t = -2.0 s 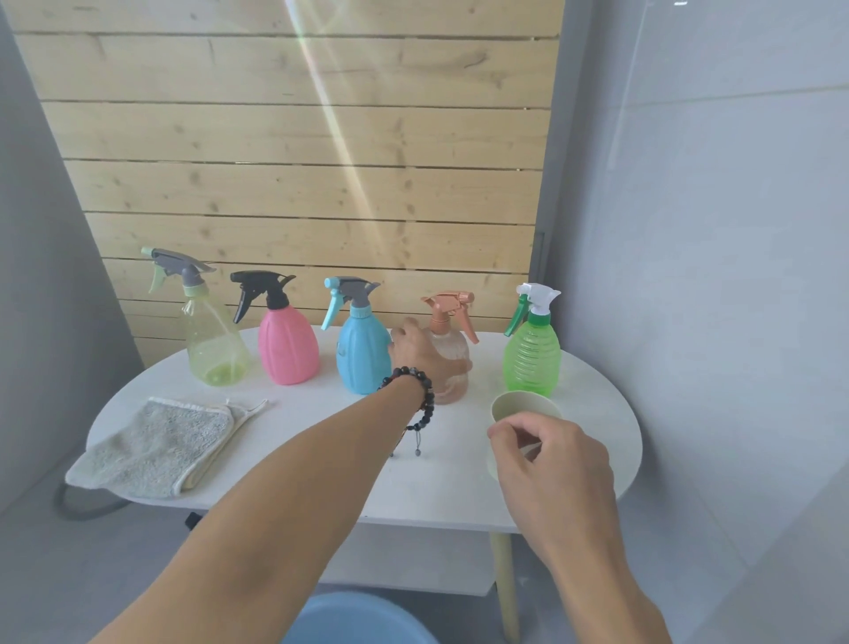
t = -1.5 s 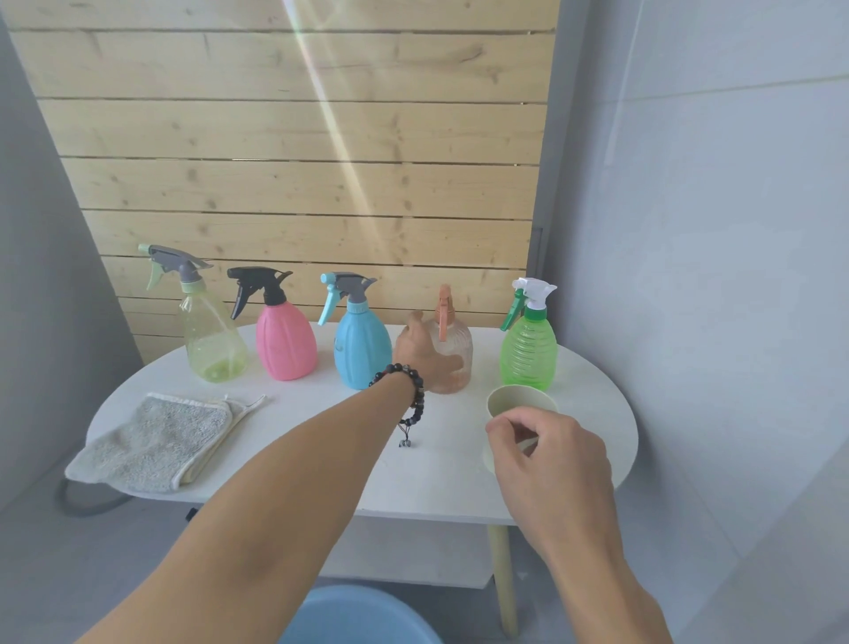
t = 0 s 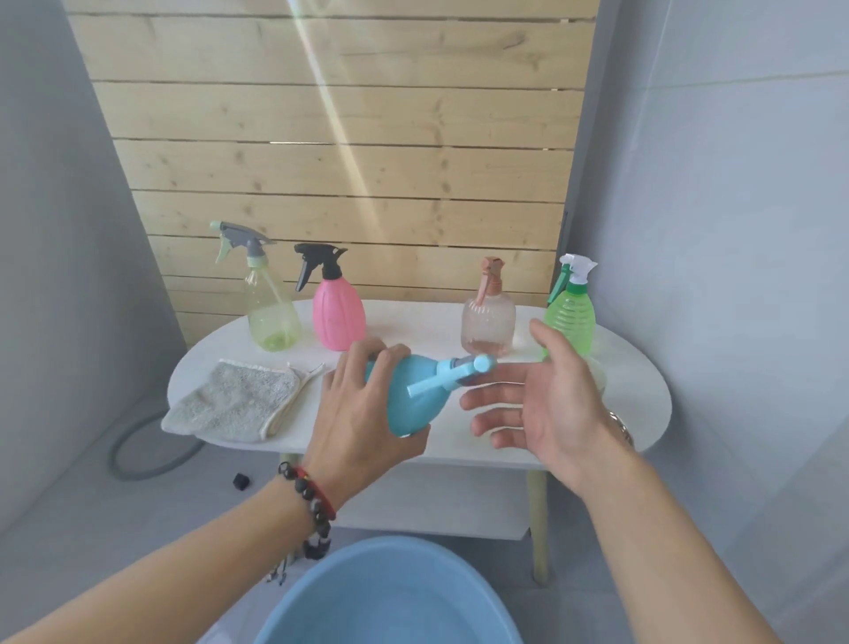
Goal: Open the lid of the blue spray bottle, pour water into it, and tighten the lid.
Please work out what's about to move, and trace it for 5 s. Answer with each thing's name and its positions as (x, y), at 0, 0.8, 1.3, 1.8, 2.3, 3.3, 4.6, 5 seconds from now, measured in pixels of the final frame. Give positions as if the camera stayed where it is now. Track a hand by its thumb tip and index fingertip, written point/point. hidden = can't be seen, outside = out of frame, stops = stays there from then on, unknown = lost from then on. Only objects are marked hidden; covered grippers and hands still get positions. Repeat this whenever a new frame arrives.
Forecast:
blue spray bottle body: (405, 393) (335, 505) (341, 510) (334, 494) (300, 501) (362, 523) outside outside
blue and grey spray head: (462, 370) (409, 494) (409, 467) (408, 491) (463, 414) (455, 416) stops
cream mug with metal ring handle: (569, 389) (569, 389) (569, 389) (569, 389) (569, 389) (571, 395) outside outside
left hand: (425, 427)/(408, 353) (334, 542)/(345, 464) (345, 558)/(358, 462) (338, 535)/(341, 451) (323, 512)/(293, 456) (381, 548)/(360, 474) outside/(318, 621) outside/(311, 611)
right hand: (513, 328)/(463, 381) (374, 487)/(384, 487) (381, 482)/(386, 415) (414, 463)/(398, 486) (464, 403)/(470, 394) (608, 415)/(597, 451) outside outside

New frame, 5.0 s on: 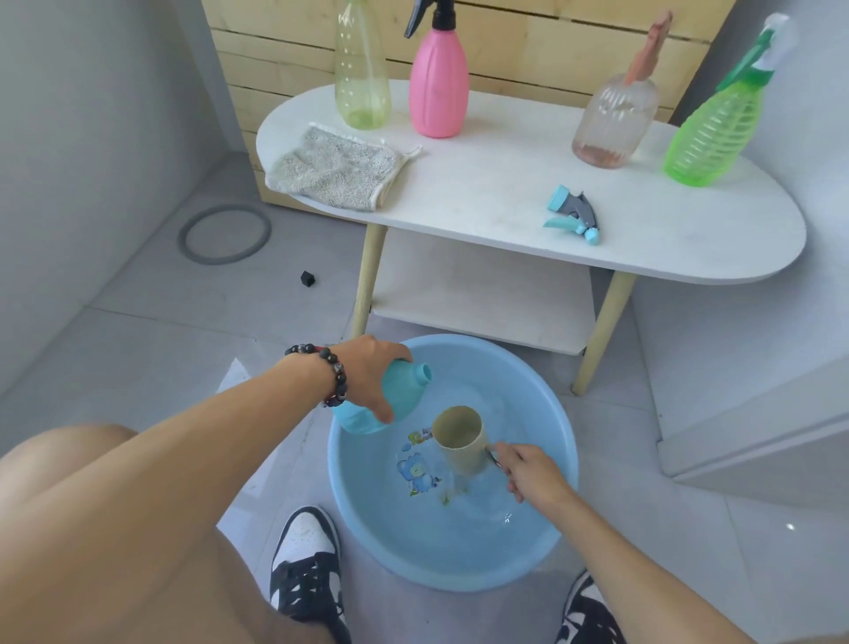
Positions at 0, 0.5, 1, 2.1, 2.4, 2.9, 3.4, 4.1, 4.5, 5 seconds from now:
blue spray bottle body: (389, 397) (415, 378) (437, 375) (439, 389) (438, 391) (436, 395) (439, 397) (440, 394) (447, 383) (421, 384)
cream mug with metal ring handle: (462, 438) (501, 351) (528, 320) (527, 317) (530, 320) (530, 319) (526, 317) (516, 302) (509, 386) (502, 443)
left hand: (393, 422)/(408, 367) (421, 399)/(431, 341) (448, 390)/(454, 330) (451, 405)/(456, 348) (452, 405)/(456, 348) (452, 410)/(455, 357) (456, 408)/(457, 359) (456, 407)/(456, 359) (463, 394)/(455, 338) (442, 391)/(423, 359)
right hand: (497, 443)/(506, 473) (557, 350)/(564, 396) (582, 323)/(602, 360) (574, 327)/(623, 362) (575, 333)/(617, 368) (578, 328)/(611, 368) (568, 328)/(596, 362) (552, 332)/(589, 363) (533, 388)/(538, 410) (521, 469)/(507, 465)

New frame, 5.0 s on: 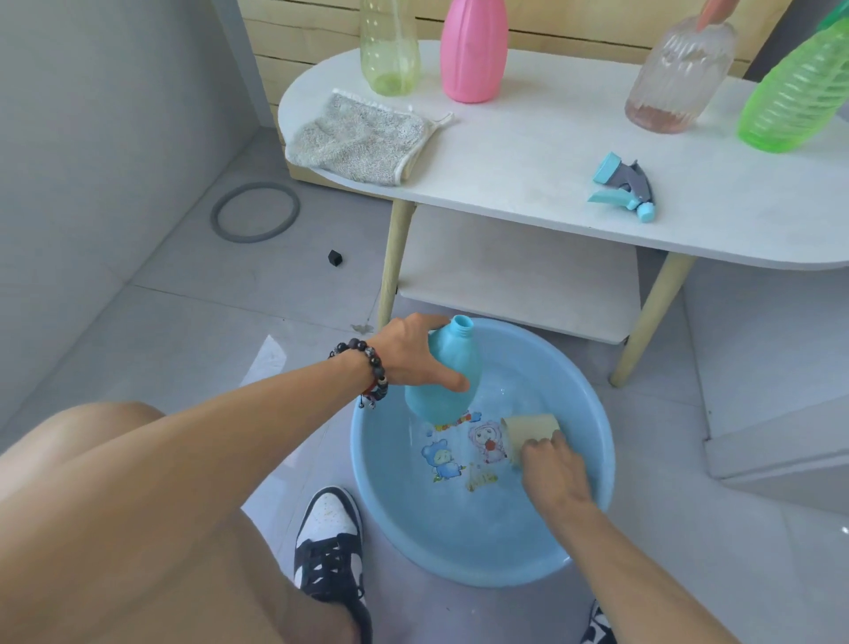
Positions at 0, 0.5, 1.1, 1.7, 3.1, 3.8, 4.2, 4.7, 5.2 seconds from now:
blue spray bottle body: (446, 373) (437, 376) (462, 365) (478, 375) (465, 397) (464, 400) (463, 401) (450, 377) (444, 364)
cream mug with metal ring handle: (531, 437) (519, 426) (578, 309) (567, 320) (572, 319) (567, 308) (555, 308) (534, 388) (505, 445)
left hand: (467, 382)/(448, 346) (457, 386)/(456, 352) (483, 382)/(487, 322) (494, 397)/(498, 332) (483, 421)/(494, 361) (482, 422)/(490, 362) (482, 421)/(491, 363) (468, 394)/(468, 336) (465, 380)/(458, 324)
right hand: (551, 465)/(536, 458) (556, 429)/(575, 448) (635, 302)/(698, 333) (617, 316)/(673, 349) (620, 318)/(654, 356) (616, 311)/(636, 351) (605, 318)/(626, 363) (560, 374)/(571, 401) (521, 463)/(514, 465)

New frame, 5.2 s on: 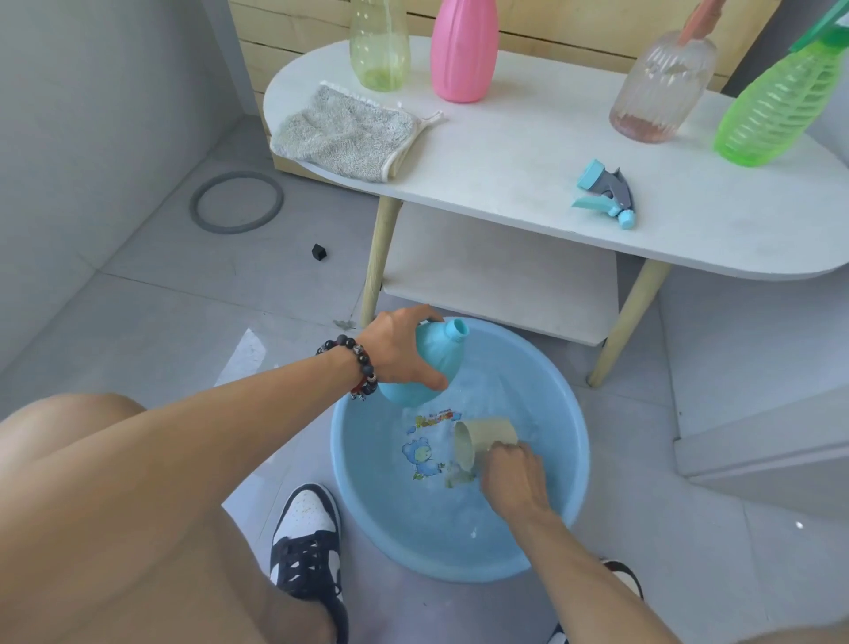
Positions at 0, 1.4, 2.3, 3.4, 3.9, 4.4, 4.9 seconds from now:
blue spray bottle body: (426, 363) (462, 375) (453, 388) (450, 399) (455, 395) (446, 383) (427, 386)
cream mug with metal ring handle: (484, 442) (561, 331) (562, 332) (564, 321) (554, 313) (527, 368) (503, 430)
left hand: (446, 379)/(441, 323) (478, 396)/(485, 333) (471, 409)/(481, 350) (469, 423)/(479, 361) (472, 416)/(482, 355) (466, 400)/(480, 347) (448, 406)/(458, 349)
right hand: (499, 461)/(492, 462) (613, 340)/(671, 368) (606, 350)/(644, 380) (615, 328)/(632, 373) (603, 325)/(623, 377) (558, 372)/(571, 405) (527, 527)/(515, 505)

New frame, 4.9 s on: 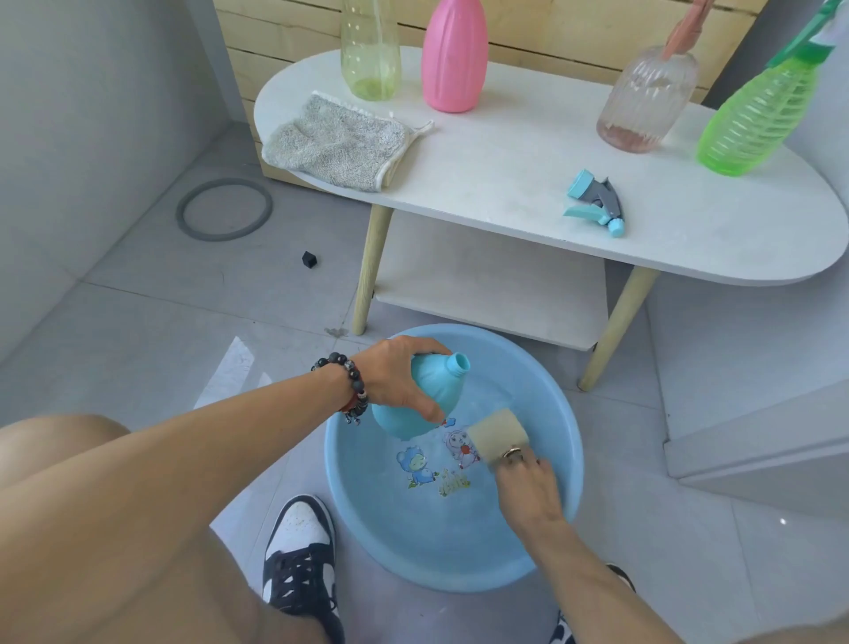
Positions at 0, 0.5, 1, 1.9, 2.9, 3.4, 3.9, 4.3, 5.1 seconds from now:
blue spray bottle body: (422, 394) (416, 384) (443, 382) (443, 391) (448, 394) (451, 395) (451, 396) (436, 386) (427, 367)
cream mug with metal ring handle: (497, 436) (492, 418) (563, 316) (537, 330) (543, 332) (545, 331) (550, 329) (532, 375) (533, 388)
left hand: (444, 414)/(452, 356) (437, 404)/(445, 347) (463, 400)/(466, 339) (462, 413)/(470, 351) (466, 419)/(477, 355) (469, 418)/(480, 356) (470, 419)/(481, 357) (454, 405)/(461, 346) (461, 379)/(456, 323)
right hand: (523, 533)/(510, 511) (534, 422)/(551, 438) (616, 314)/(672, 340) (572, 326)/(618, 369) (580, 329)/(611, 371) (584, 330)/(613, 373) (588, 330)/(622, 375) (564, 367)/(582, 402) (564, 396)/(580, 425)

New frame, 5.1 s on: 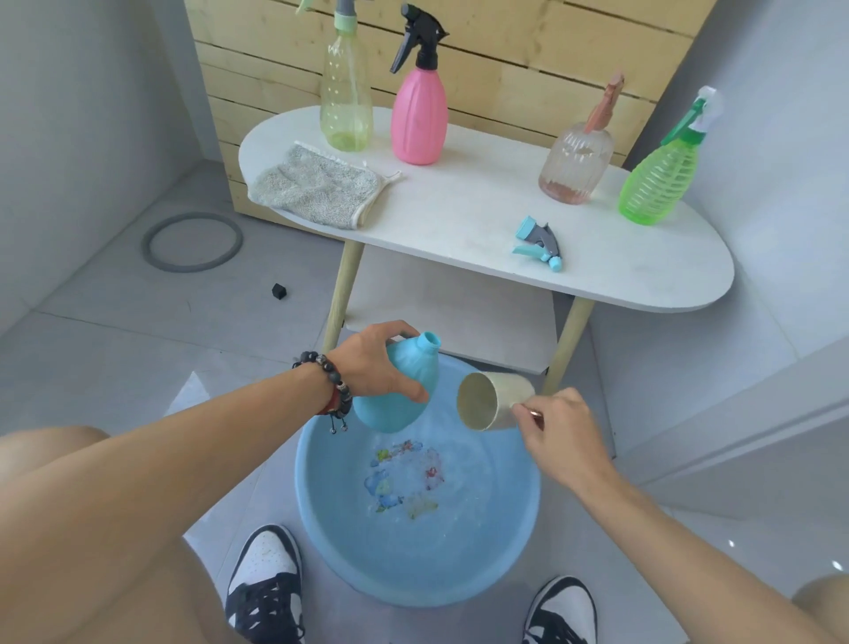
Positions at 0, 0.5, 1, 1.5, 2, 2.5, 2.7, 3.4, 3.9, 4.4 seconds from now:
blue spray bottle body: (398, 384) (433, 336) (494, 316) (486, 305) (449, 307) (446, 317) (447, 323) (463, 353) (460, 354) (456, 341)
blue and grey spray head: (539, 242) (539, 242) (539, 242) (539, 242) (542, 266) (680, 198) (663, 208) (526, 295) (522, 299) (525, 288)
cream mug with metal ring handle: (494, 401) (558, 336) (675, 239) stops
left hand: (429, 394)/(424, 344) (463, 342)/(456, 295) (525, 321)/(513, 276) (522, 310)/(507, 264) (479, 310)/(467, 266) (480, 324)/(471, 273) (486, 336)/(473, 281) (489, 373)/(490, 315) (490, 371)/(491, 320) (488, 360)/(487, 304)
right hand: (520, 409)/(535, 435) (620, 315)/(625, 359) (706, 261)/(672, 281) (524, 262)/(533, 214) (546, 278)/(540, 257) (656, 223)/(630, 224) (643, 229)/(622, 236) (512, 310)/(511, 303) (511, 316)/(511, 289) (529, 282)/(535, 300)

